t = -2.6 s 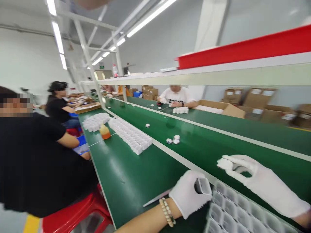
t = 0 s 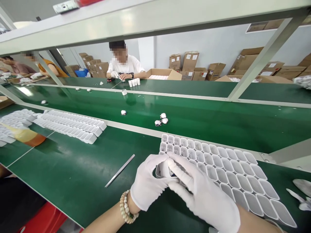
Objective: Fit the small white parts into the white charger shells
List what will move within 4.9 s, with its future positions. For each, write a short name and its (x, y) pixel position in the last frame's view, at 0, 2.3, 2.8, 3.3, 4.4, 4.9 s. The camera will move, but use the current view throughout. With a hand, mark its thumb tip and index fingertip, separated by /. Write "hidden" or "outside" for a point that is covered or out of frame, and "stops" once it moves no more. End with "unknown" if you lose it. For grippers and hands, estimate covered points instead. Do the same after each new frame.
white charger shell: (163, 170) outside stops
small white part with circuit board: (158, 123) (196, 126) (196, 142) (196, 173) (186, 189) (186, 190)
right hand: (172, 182)/(165, 158) (194, 138)/(191, 129) unknown

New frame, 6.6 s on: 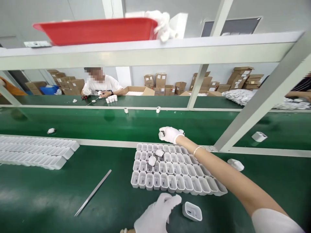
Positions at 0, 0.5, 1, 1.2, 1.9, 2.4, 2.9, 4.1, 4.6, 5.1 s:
small white part with circuit board: hidden hidden (194, 134) (186, 137) (172, 197) (170, 196) (163, 191) hidden hidden hidden
white charger shell: (162, 135) (223, 155) stops
white charger shell: (192, 211) (192, 213) (164, 211) (145, 195) (139, 196) (137, 192) (128, 191) (141, 183) (166, 142) (171, 148)
left hand: outside/(180, 204) (193, 226)/(193, 219) (172, 210)/(173, 204) (150, 190)/(162, 188) (152, 194)/(161, 181) (153, 194)/(160, 182) (148, 187)/(159, 179) (147, 189)/(155, 174) (135, 188)/(136, 189) (135, 183)/(134, 190)
right hand: (158, 139)/(159, 137) (183, 135)/(183, 134) (189, 136)/(190, 134) (183, 146)/(181, 137) (170, 203)/(156, 191) (169, 203)/(160, 194) (162, 203)/(163, 199) (164, 181)/(160, 175) (167, 145)/(165, 136) (165, 158)/(163, 157)

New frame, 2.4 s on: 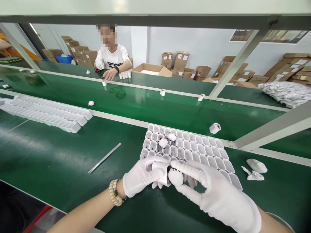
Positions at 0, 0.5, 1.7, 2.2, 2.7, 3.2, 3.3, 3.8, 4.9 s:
small white part with circuit board: (172, 137) (172, 137) (172, 137) (172, 137) (174, 137) (174, 137) (176, 138) (165, 162) (163, 164)
small white part with circuit board: (175, 177) (168, 171) hidden hidden hidden hidden hidden hidden hidden
white charger shell: (161, 173) (157, 170) (179, 164) (186, 126) (201, 132) stops
white charger shell: hidden hidden (144, 153) (144, 155) (141, 151) (145, 152) (145, 153) (149, 158) (150, 162)
left hand: (165, 174)/(170, 163) (161, 166)/(169, 160) (159, 167)/(166, 155) (141, 163)/(143, 163) (144, 158)/(141, 164) (146, 159)/(148, 156) (147, 158)/(151, 148) (152, 165)/(156, 151) (154, 167)/(160, 157)
right hand: (178, 184)/(169, 174) (169, 182)/(171, 179) (175, 164)/(171, 158) (179, 131)/(179, 121) (175, 142)/(173, 141) (170, 141)/(178, 139) (171, 139)/(179, 141) (166, 169)/(161, 151) (167, 173)/(170, 180)

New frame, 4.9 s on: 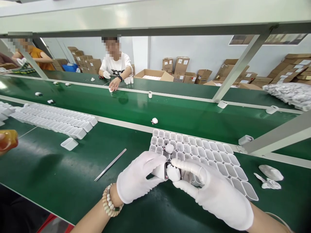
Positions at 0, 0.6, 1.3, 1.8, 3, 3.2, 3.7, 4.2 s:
small white part with circuit board: (173, 172) (167, 172) hidden hidden hidden hidden hidden hidden
white charger shell: (159, 170) (161, 173) (191, 120) hidden (214, 132) stops
small white part with circuit board: (155, 120) (155, 120) (155, 120) (178, 126) (165, 163) (167, 163) stops
white charger shell: hidden (152, 150) (152, 150) (150, 149) (155, 162) stops
left hand: (162, 175)/(169, 164) (168, 181)/(168, 164) (146, 158)/(151, 150) (150, 155)/(152, 158) (158, 167)/(163, 155) (158, 168)/(163, 155) (158, 168)/(164, 159) (160, 170)/(163, 160)
right hand: (177, 181)/(179, 188) (165, 189)/(173, 188) (186, 122)/(189, 116) (179, 127)/(179, 123) (171, 174)/(167, 156) (171, 175)/(168, 157) (169, 173)/(163, 158) (168, 173)/(166, 159)

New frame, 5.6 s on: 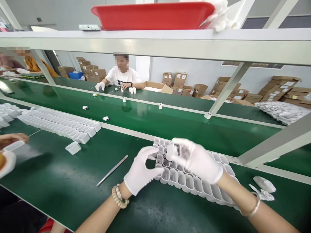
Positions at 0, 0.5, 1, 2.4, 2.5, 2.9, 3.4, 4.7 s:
small white part with circuit board: (169, 156) (169, 156) (176, 153) (172, 175) (170, 175) (166, 175) hidden hidden
white charger shell: (172, 152) (187, 139) (225, 142) stops
white charger shell: hidden (155, 149) (149, 154) (162, 174) (161, 173) (161, 173) (172, 159) hidden
small white part with circuit board: (105, 118) (105, 118) (105, 118) (105, 118) (105, 118) (105, 118) (105, 118) (190, 136)
white charger shell: hidden hidden hidden (156, 141) (156, 141) (156, 141) (156, 141) (169, 136)
left hand: (160, 169)/(159, 151) (151, 160)/(157, 155) (155, 155)/(153, 161) (166, 181)/(168, 170) (166, 182)/(167, 169) (170, 181)/(166, 167) (162, 169)/(161, 155) (169, 144)/(174, 132)
right hand: (171, 154)/(170, 143) (180, 142)/(183, 135) (176, 159)/(173, 149) (171, 183)/(165, 172) (168, 185)/(164, 169) (165, 187)/(163, 180) (170, 160)/(171, 167) (188, 149)/(186, 135)

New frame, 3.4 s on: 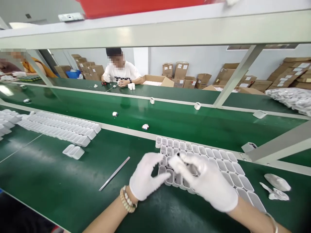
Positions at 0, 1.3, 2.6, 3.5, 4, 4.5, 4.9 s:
white charger shell: (176, 162) hidden (256, 141) stops
small white part with circuit board: (145, 127) (195, 142) (201, 157) hidden hidden hidden hidden
white charger shell: (159, 142) (172, 138) (180, 153) (183, 134) (195, 133) (207, 132) (207, 132)
small white part with circuit board: (115, 115) (115, 115) (115, 115) (115, 115) (115, 115) (166, 120) (187, 130)
white charger shell: hidden hidden hidden hidden (165, 141) (159, 136) (163, 136)
left hand: (166, 171)/(165, 157) (172, 146)/(178, 133) (173, 154)/(182, 156) (176, 144)/(175, 127) (161, 147)/(164, 148) (161, 136)/(161, 140) (166, 142)/(168, 138)
right hand: (174, 163)/(175, 169) (194, 151)/(191, 134) (197, 163)/(189, 150) (183, 135)/(182, 127) (181, 128)/(183, 123) (164, 122)/(164, 121) (181, 142)/(184, 129)

